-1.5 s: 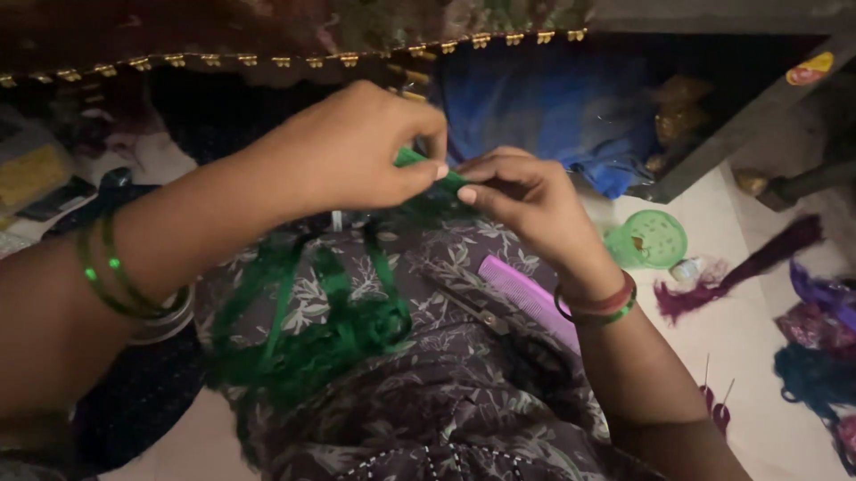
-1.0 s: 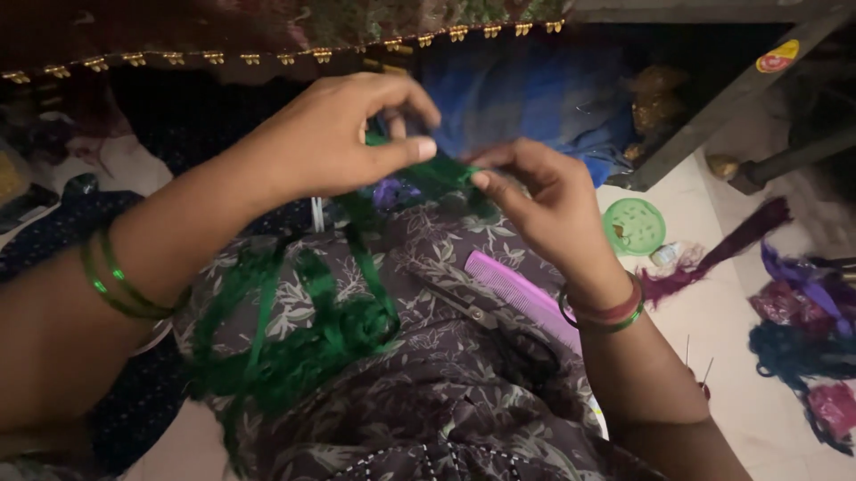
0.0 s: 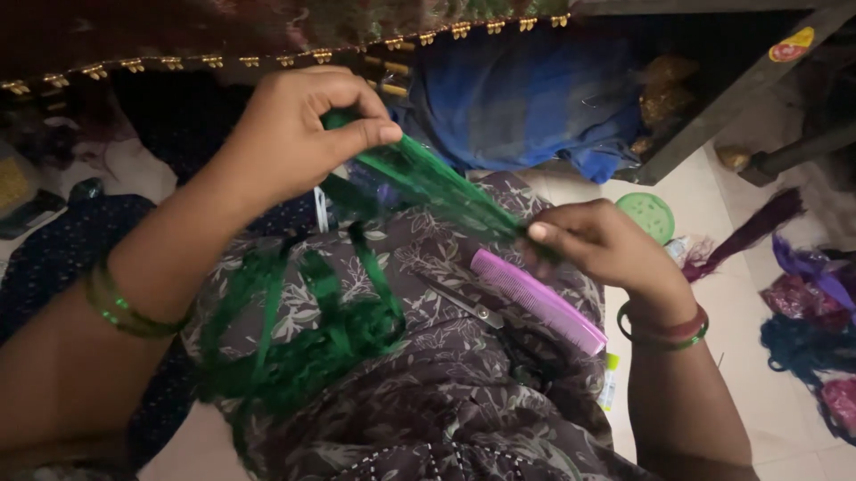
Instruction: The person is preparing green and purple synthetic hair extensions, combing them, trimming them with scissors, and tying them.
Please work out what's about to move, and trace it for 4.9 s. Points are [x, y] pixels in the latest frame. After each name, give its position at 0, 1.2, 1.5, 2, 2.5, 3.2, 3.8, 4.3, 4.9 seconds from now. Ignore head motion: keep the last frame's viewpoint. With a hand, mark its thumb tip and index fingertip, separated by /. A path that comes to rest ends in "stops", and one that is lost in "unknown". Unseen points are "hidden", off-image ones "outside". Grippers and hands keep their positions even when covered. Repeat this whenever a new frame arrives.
green fiber strand: [435, 184] [443, 172] [504, 173] [443, 207] [480, 176] [350, 173] outside [288, 348] [305, 313]
left hand: [391, 135]/[382, 131] [363, 106]/[364, 97] [411, 166]/[412, 152] [452, 200]/[437, 212] [375, 151]/[373, 175] [267, 145]/[269, 155] outside unknown
right hand: [535, 230]/[529, 245] [571, 204]/[562, 210] [652, 191]/[641, 189] [450, 221]/[437, 185] [606, 203]/[601, 204] [456, 230]/[450, 229] [348, 321]/[346, 317] [371, 300]/[371, 295] [419, 224]/[412, 213]

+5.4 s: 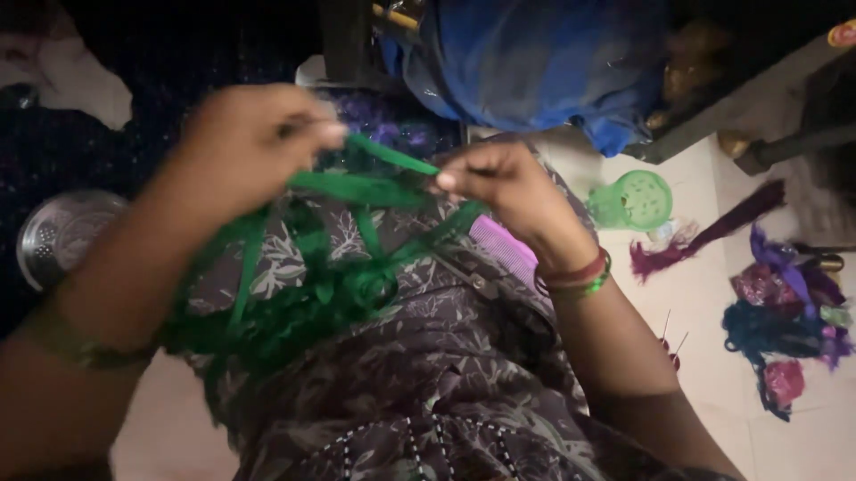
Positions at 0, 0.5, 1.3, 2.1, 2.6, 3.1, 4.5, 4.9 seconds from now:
green fiber strand: [374, 174] [306, 215] [322, 239] [305, 243] [293, 247] [298, 248] [307, 227] [300, 230]
black-handled scissors: [481, 285] [481, 285] [481, 285] [562, 346] [491, 294] [521, 295] [472, 210] [472, 210]
long maroon fiber bundle: [709, 234] [709, 234] [709, 234] [709, 234] [709, 234] [709, 234] [709, 234] [733, 208]
left hand: [334, 139]/[323, 138] [171, 229]/[161, 224] [453, 245]/[456, 234] [443, 213]/[440, 213] [431, 198]/[431, 205] [435, 194]/[435, 199] [432, 208]/[432, 206] [429, 214]/[431, 213]
right hand: [440, 180]/[434, 181] [439, 196]/[436, 204] [468, 244]/[465, 249] [582, 392]/[579, 365] [512, 373]/[507, 367] [508, 366]/[519, 350] [657, 251]/[655, 258] [695, 217]/[690, 219]

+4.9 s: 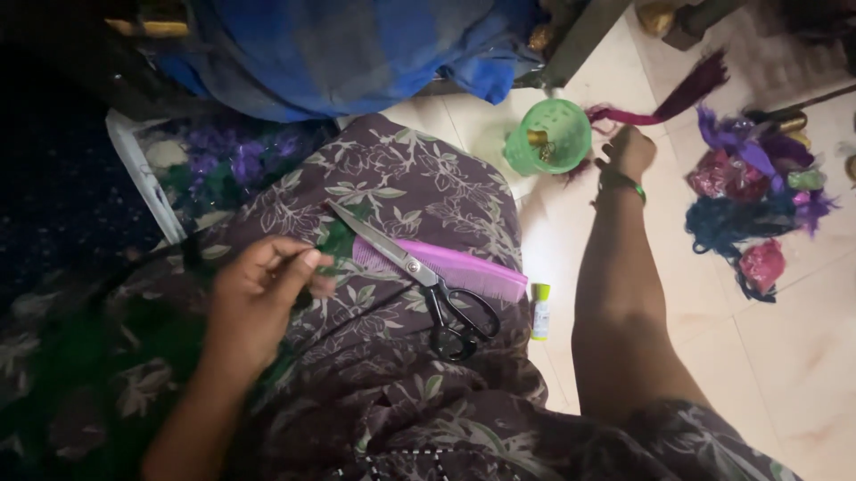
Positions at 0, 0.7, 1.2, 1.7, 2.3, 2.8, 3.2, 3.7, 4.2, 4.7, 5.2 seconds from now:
green fiber strand: [160, 341] [143, 367] [130, 369] [119, 375] [124, 378] [135, 373] [138, 373] [135, 381] [129, 387] [130, 373] [136, 370]
long maroon fiber bundle: [649, 118] [560, 174] stops
metal needle: hidden [346, 276] [325, 281] [326, 285] [325, 303] hidden hidden hidden hidden hidden hidden
left hand: [313, 256]/[318, 252] [325, 266]/[327, 257] [310, 274]/[313, 264] [312, 280]/[319, 277] [332, 308]/[335, 298] [342, 308]/[342, 298] [339, 305]/[337, 292] [324, 297]/[326, 286] [323, 307]/[327, 294] stops
right hand: [625, 128]/[620, 131] [359, 288]/[355, 278] [336, 295]/[335, 283] [337, 298]/[335, 286] [343, 303]/[333, 293] [347, 286]/[345, 285] [333, 293]/[330, 286] [340, 256]/[320, 268] [323, 291]/[319, 284] [356, 242]/[341, 212] [335, 287]/[318, 268]

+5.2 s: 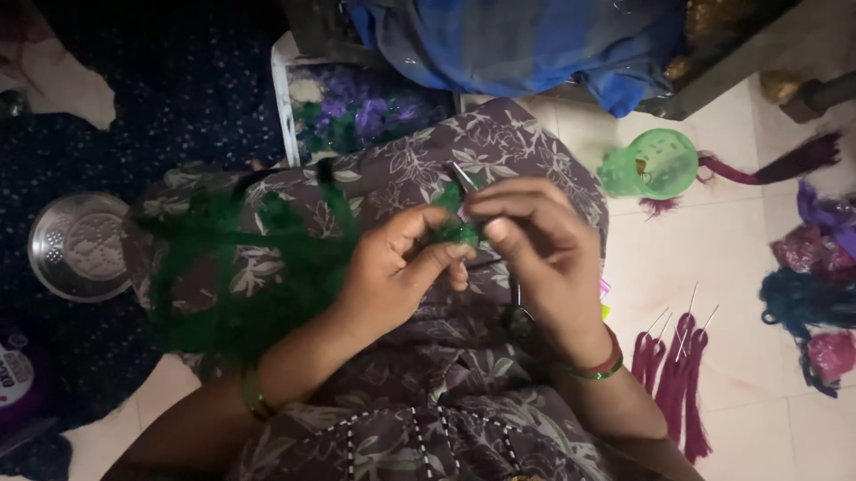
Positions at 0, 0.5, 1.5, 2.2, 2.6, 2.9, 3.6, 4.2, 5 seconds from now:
green fiber strand: [294, 246] hidden [388, 220] [359, 242] [318, 251] [329, 282] hidden [142, 233] hidden
metal needle: hidden hidden [469, 260] hidden hidden hidden [442, 242] hidden hidden
left hand: [457, 247]/[463, 234] [462, 257]/[469, 235] [419, 202]/[409, 197] [372, 162]/[375, 163] [321, 111]/[317, 97] [345, 140]/[345, 121] [442, 222]/[434, 226] [96, 79]/[149, 96] [439, 187]/[451, 203]
right hand: [496, 226]/[484, 205] [507, 230]/[501, 228] [487, 228]/[485, 239] [410, 319]/[411, 325] [447, 369]/[434, 374] [664, 220]/[659, 234] [478, 222]/[460, 209] [591, 156]/[585, 157] [482, 234]/[481, 229]

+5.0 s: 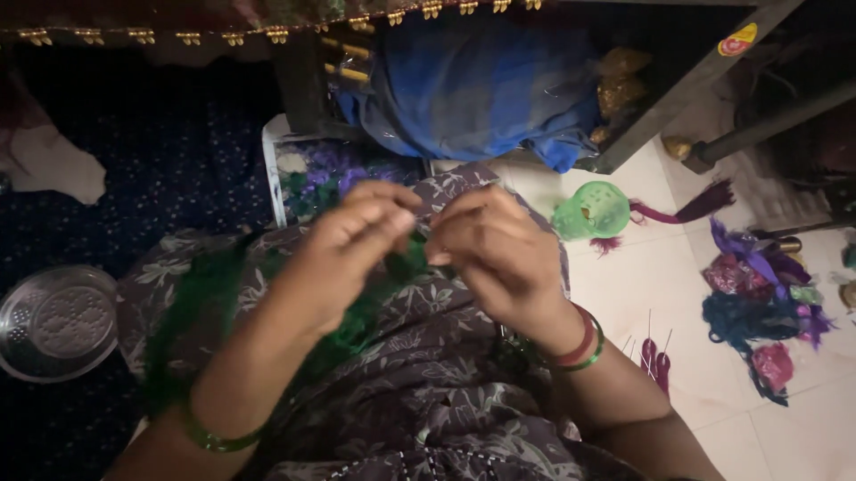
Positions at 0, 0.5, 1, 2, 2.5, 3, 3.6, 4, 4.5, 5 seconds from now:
green fiber strand: [408, 257] [539, 217] [644, 330] [681, 369] [640, 355] stops
green fiber strand: [200, 297] [200, 297] [200, 297] [200, 297] [200, 297] [200, 297] [200, 297] [200, 297] [219, 295] [398, 275]
bunch of maroon tassels on needles: [655, 365] [655, 365] [655, 365] [655, 365] [668, 328] [598, 326] stops
left hand: [400, 222]/[412, 235] [481, 273]/[485, 273] [432, 265]/[424, 263] [379, 251]/[370, 235] [375, 251]/[372, 234] [349, 245]/[337, 229] [168, 230]/[160, 223] [169, 317]/[160, 314] [234, 324]/[225, 329] [340, 284]/[340, 284]
right hand: [439, 254]/[437, 248] [655, 69]/[616, 76] unknown

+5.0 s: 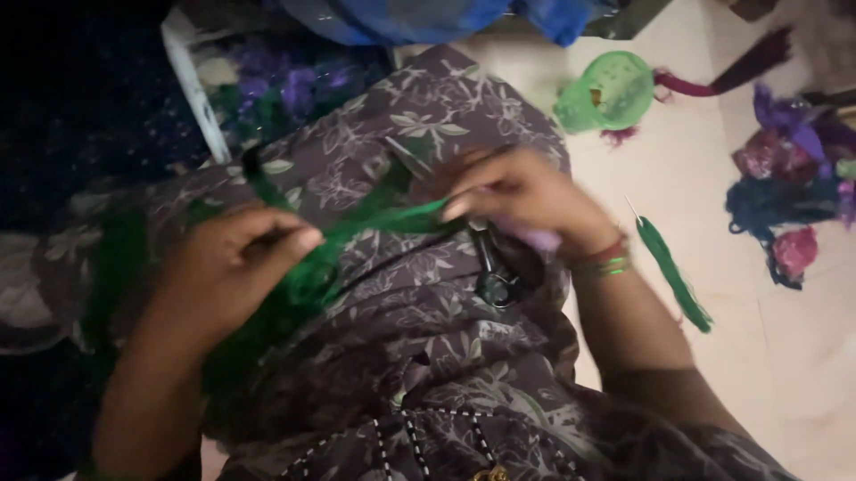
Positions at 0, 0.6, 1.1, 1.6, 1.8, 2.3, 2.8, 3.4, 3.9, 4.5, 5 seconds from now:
green fiber strand: [374, 220] [466, 152] [466, 167] [465, 179] [457, 185] [423, 197] [417, 196] [347, 219] [172, 261] [211, 270] [191, 278]
pink comb: [526, 231] [484, 213] [635, 150] [565, 107] [495, 133] [603, 113] [490, 152] [477, 196] stops
left hand: [306, 237]/[309, 234] [430, 180]/[420, 176] [424, 194]/[414, 189] [409, 229]/[403, 228] [384, 240]/[381, 232] [328, 223]/[326, 226] [318, 231]/[318, 233] [292, 242]/[293, 248] outside [363, 219]/[361, 194] [367, 238]/[366, 233]
right hand: [457, 213]/[445, 208] [500, 242]/[499, 201] [641, 212]/[647, 197] [581, 179]/[582, 166] [576, 181]/[579, 161] [592, 176]/[592, 168] [545, 211]/[546, 196] [439, 215]/[429, 174] [348, 216]/[346, 231] [380, 213]/[371, 216] [410, 224]/[411, 223]

